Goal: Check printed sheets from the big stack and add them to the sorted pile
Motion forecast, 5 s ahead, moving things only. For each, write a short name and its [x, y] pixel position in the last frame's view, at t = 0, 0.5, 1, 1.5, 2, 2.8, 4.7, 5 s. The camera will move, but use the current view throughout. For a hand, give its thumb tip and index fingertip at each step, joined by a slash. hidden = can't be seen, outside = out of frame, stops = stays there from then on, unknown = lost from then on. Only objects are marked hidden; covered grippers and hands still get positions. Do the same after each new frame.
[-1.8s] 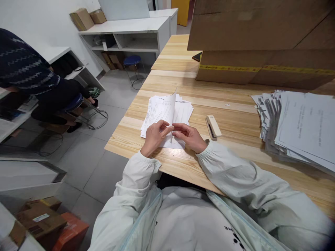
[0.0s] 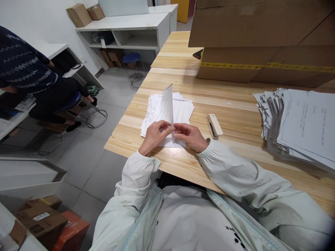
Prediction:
set of white printed sheets: [169, 114] [172, 117] [159, 117] [169, 116] [170, 124] [167, 125] [233, 140] [214, 161]
left hand: [172, 127]/[171, 127] [161, 126]/[161, 129] unknown
right hand: [173, 136]/[172, 127] [176, 132]/[183, 113] [178, 132]/[183, 113] [175, 126]/[175, 125] [182, 135]/[182, 135] [180, 136]/[180, 130] [220, 162]/[223, 154] [216, 159]/[223, 159]

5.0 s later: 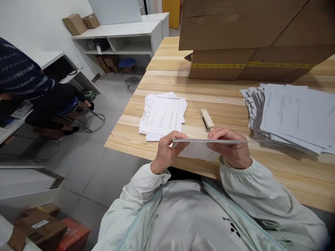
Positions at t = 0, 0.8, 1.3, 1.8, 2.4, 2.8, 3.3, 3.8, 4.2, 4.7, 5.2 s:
set of white printed sheets: [204, 145] [216, 141] [229, 165] [227, 151] [223, 162] [219, 159] [302, 119] [291, 112] stops
left hand: [190, 141]/[187, 143] [200, 141]/[196, 135] [208, 159]/[217, 158] [208, 146]/[215, 141] [207, 145]/[214, 140] [200, 153]/[206, 148] [192, 143]/[196, 138] [170, 136]/[171, 126] [169, 135]/[168, 126] [165, 126]/[164, 127] [158, 126]/[164, 121]
right hand: [206, 144]/[212, 144] [220, 143]/[216, 143] [240, 147]/[234, 149] [243, 143]/[243, 144] [189, 108]/[187, 108] [222, 110]/[219, 102] [326, 126]/[307, 134] unknown

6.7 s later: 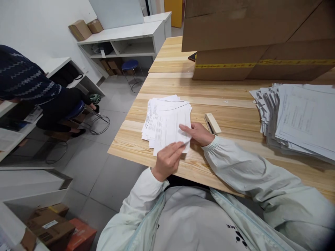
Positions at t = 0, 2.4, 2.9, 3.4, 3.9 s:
set of white printed sheets: [173, 128] [240, 157] [258, 160] [259, 176] [241, 165]
left hand: [179, 154]/[189, 149] [221, 155]/[215, 153] [223, 160]/[227, 157] [228, 167]/[221, 139] [221, 161]/[228, 156]
right hand: [177, 127]/[180, 132] [238, 161]/[243, 156] [259, 160]/[257, 158] [277, 169]/[277, 159] [258, 154]/[251, 151]

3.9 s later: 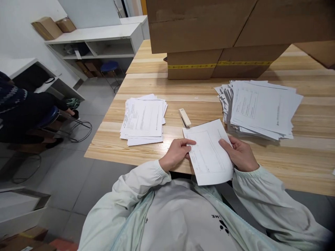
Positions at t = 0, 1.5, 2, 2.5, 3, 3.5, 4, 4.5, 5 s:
set of white printed sheets: [209, 151] [201, 152] [217, 135] [259, 109] stops
left hand: [191, 149]/[197, 144] [185, 146]/[188, 142] [173, 143]/[177, 142] [154, 136]/[155, 129] [145, 127]/[145, 131] [151, 120]/[147, 121] [149, 119]/[148, 122] [149, 118]/[148, 122] [151, 119]/[149, 122]
right hand: [219, 140]/[216, 139] [174, 105]/[173, 98] [236, 136]/[260, 113] [259, 118]/[288, 105] [162, 121]/[159, 121] [150, 122]/[150, 118] [149, 123]/[149, 121] [150, 121]/[149, 121] [151, 121]/[150, 122]

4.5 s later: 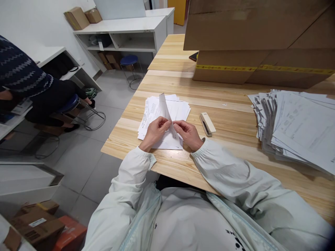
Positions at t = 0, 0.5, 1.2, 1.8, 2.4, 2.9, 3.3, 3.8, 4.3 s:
set of white printed sheets: [166, 116] [166, 114] [166, 117] [166, 116] [166, 115] [166, 116] [171, 120] [151, 124] [172, 132]
left hand: [171, 121]/[168, 125] [174, 123]/[170, 125] [171, 121]/[169, 126] [172, 123]/[171, 125] [171, 124]/[171, 125] [171, 123]/[171, 126] [164, 124]/[161, 128] [108, 124]/[107, 126] [185, 141]/[179, 146]
right hand: [173, 125]/[171, 125] [174, 125]/[171, 125] [173, 126]/[171, 125] [172, 128]/[171, 125] [169, 131]/[172, 125] [170, 130]/[172, 125] [177, 128]/[184, 110] [180, 127]/[174, 124] unknown

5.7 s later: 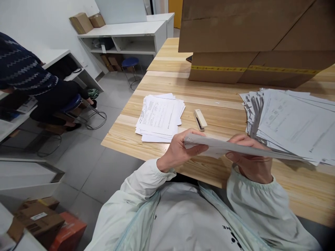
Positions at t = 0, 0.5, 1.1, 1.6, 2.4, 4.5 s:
set of white printed sheets: [228, 148] [232, 155] [254, 152] [239, 146] [223, 151] [289, 114]
left hand: [210, 147]/[205, 143] [215, 151]/[208, 145] [225, 156]/[224, 156] [212, 149]/[204, 131] [200, 144]/[206, 139] [167, 136]/[166, 128]
right hand: [223, 151]/[231, 151] [227, 154]/[233, 149] [259, 155]/[259, 148] [243, 150]/[245, 144] [236, 147]/[238, 135] [229, 123]/[230, 112]

